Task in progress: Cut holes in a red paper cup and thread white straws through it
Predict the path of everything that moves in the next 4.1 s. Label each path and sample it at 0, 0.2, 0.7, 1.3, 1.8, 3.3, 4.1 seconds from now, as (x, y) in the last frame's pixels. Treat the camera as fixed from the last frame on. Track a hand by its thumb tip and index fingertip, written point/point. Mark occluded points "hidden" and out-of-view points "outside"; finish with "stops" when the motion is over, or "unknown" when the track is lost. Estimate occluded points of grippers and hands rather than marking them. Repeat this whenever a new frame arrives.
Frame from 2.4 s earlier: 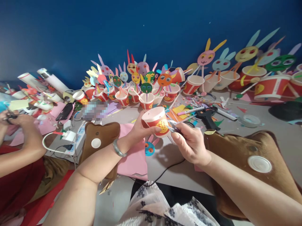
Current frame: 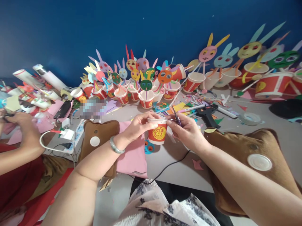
red paper cup with gold emblem: (158, 131) (158, 133) (161, 137) (162, 137) (155, 125) (159, 128) (159, 128)
small purple-handled scissors: (177, 117) (177, 118) (177, 119) (178, 120) (168, 125) stops
left hand: (159, 124)/(156, 124) (159, 126)/(157, 122) (160, 130)/(158, 127) (161, 129)/(160, 128) (157, 115)/(153, 119) (159, 119)/(156, 123) (159, 119)/(156, 122)
right hand: (166, 120)/(166, 120) (165, 121)/(166, 123) (164, 123)/(166, 124) (165, 122)/(167, 124) (161, 126)/(166, 126) (164, 124)/(166, 127) (164, 124)/(167, 131)

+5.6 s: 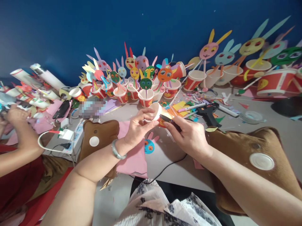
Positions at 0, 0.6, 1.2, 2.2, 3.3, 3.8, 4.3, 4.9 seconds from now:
red paper cup with gold emblem: (161, 117) (160, 117) (160, 121) (157, 135) (153, 143) (153, 140) (157, 128) (161, 126)
small purple-handled scissors: (171, 122) (172, 123) (172, 122) (168, 125) (165, 130) (166, 128) (169, 124) (170, 123)
left hand: (159, 121)/(155, 123) (162, 121)/(156, 126) (160, 120)/(156, 125) (156, 124)/(154, 128) (154, 133)/(148, 136) (154, 129)/(150, 132) (156, 118)/(154, 119) (159, 118)/(155, 121)
right hand: (165, 122)/(171, 128) (166, 122)/(173, 127) (167, 122)/(174, 126) (166, 127)/(171, 128) (166, 132)/(176, 136) (166, 130)/(176, 135) (166, 126)/(168, 126) (165, 124)/(167, 124)

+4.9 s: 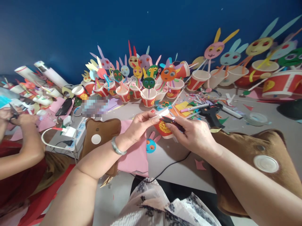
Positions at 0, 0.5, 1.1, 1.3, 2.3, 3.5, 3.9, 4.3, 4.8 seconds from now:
red paper cup with gold emblem: (164, 126) (165, 126) (165, 125) (165, 126) (164, 125) (164, 116) stops
small purple-handled scissors: (173, 123) (173, 123) (173, 123) (174, 128) (178, 126) (179, 120) (183, 118) stops
left hand: (162, 118)/(158, 121) (162, 118)/(160, 122) (162, 119)/(159, 122) (162, 118)/(160, 121) (164, 118)/(164, 120) (161, 122)/(158, 121) (158, 117)/(156, 116) (158, 118)/(160, 120) (155, 115)/(157, 118)
right hand: (168, 124)/(170, 123) (168, 124)/(166, 120) (168, 125)/(168, 126) (166, 128)/(165, 129) (170, 126)/(175, 127) (168, 125)/(169, 112) (171, 120)/(176, 106) stops

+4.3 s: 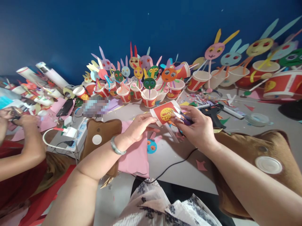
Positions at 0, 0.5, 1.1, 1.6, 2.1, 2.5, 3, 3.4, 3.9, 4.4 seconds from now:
red paper cup with gold emblem: (165, 114) (165, 116) (168, 116) (172, 117) (161, 104) (161, 108) (166, 109) (163, 117) (148, 108) (148, 108)
small purple-handled scissors: (183, 118) (183, 120) (186, 119) (192, 117) (172, 122) (169, 124) (181, 123) (178, 126) (176, 122) (174, 120)
left hand: (158, 118)/(161, 120) (156, 115)/(157, 118) (159, 118)/(154, 118) (164, 125)/(163, 121) (158, 115)/(151, 110) (156, 116)/(154, 111) (160, 119)/(157, 108) (163, 123)/(164, 115) (158, 116)/(155, 102) (162, 119)/(153, 106)
right hand: (173, 118)/(175, 110) (172, 119)/(175, 108) (176, 118)/(178, 111) (181, 114)/(182, 110) (168, 124)/(171, 124) (165, 127)/(168, 125) (164, 127)/(179, 121) (173, 128)/(175, 124) (168, 125)/(173, 122) (169, 124)/(173, 123)

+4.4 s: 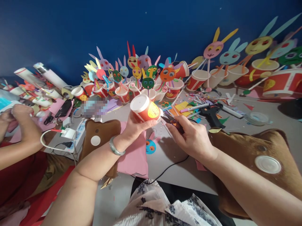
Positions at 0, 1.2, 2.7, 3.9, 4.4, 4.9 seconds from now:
red paper cup with gold emblem: (146, 109) (146, 110) (154, 113) hidden (158, 115) (162, 126)
small purple-handled scissors: (173, 121) (172, 122) (170, 128) (169, 132) (170, 131) (186, 118)
left hand: (160, 120)/(151, 106) (160, 121)/(152, 108) (154, 114)/(161, 114) unknown
right hand: (168, 124)/(171, 123) (169, 125)/(171, 127) (168, 130)/(168, 129) (168, 134)/(170, 136) (168, 133)/(170, 135) (166, 129)/(176, 116)

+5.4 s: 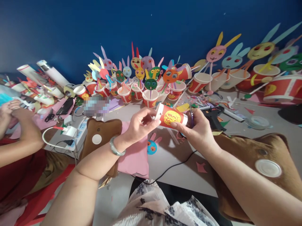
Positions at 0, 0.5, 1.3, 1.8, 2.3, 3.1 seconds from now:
small purple-handled scissors: (191, 116) (174, 126) (170, 126) stops
left hand: (162, 120)/(157, 119) (161, 117)/(154, 121) (163, 123)/(157, 126) (163, 125)/(155, 129) (163, 127)/(156, 131) (162, 125)/(155, 128)
right hand: (170, 122)/(189, 122) (170, 128)/(171, 124) (166, 129)/(169, 129) (167, 130)/(169, 128) (167, 130)/(169, 133) (169, 129)/(171, 130)

